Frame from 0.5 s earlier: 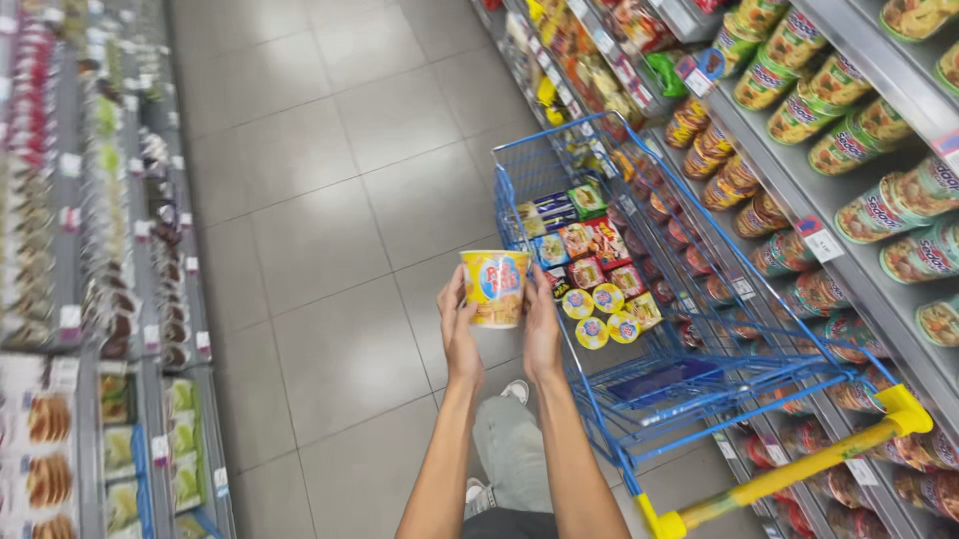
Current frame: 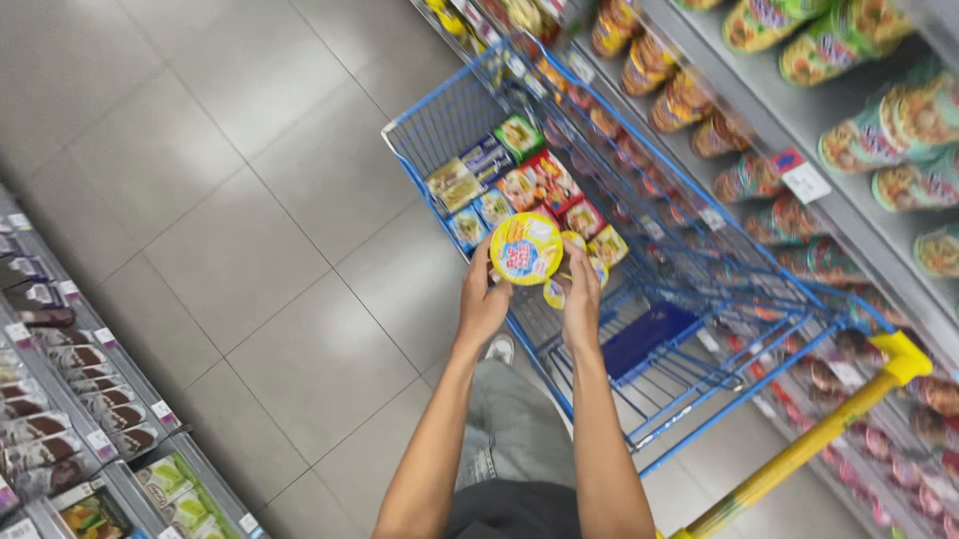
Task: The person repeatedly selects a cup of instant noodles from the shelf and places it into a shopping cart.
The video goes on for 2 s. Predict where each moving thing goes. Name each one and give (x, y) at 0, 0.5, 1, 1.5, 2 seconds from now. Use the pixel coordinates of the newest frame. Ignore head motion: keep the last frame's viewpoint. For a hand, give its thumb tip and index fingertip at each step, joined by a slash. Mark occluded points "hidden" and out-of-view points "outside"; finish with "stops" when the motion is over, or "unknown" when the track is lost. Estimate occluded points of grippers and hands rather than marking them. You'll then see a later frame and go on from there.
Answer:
yellow instant noodle cup: (526, 250) (540, 266) (510, 299) (507, 288) (511, 283)
left hand: (506, 291)/(499, 229) (527, 266)/(533, 254) (503, 296)/(501, 292) (501, 291)/(499, 279) (509, 278)/(508, 267)
right hand: (575, 255)/(562, 237) (575, 259)/(563, 265) (538, 286)/(527, 300) (521, 285)/(523, 290) (521, 281)/(524, 291)

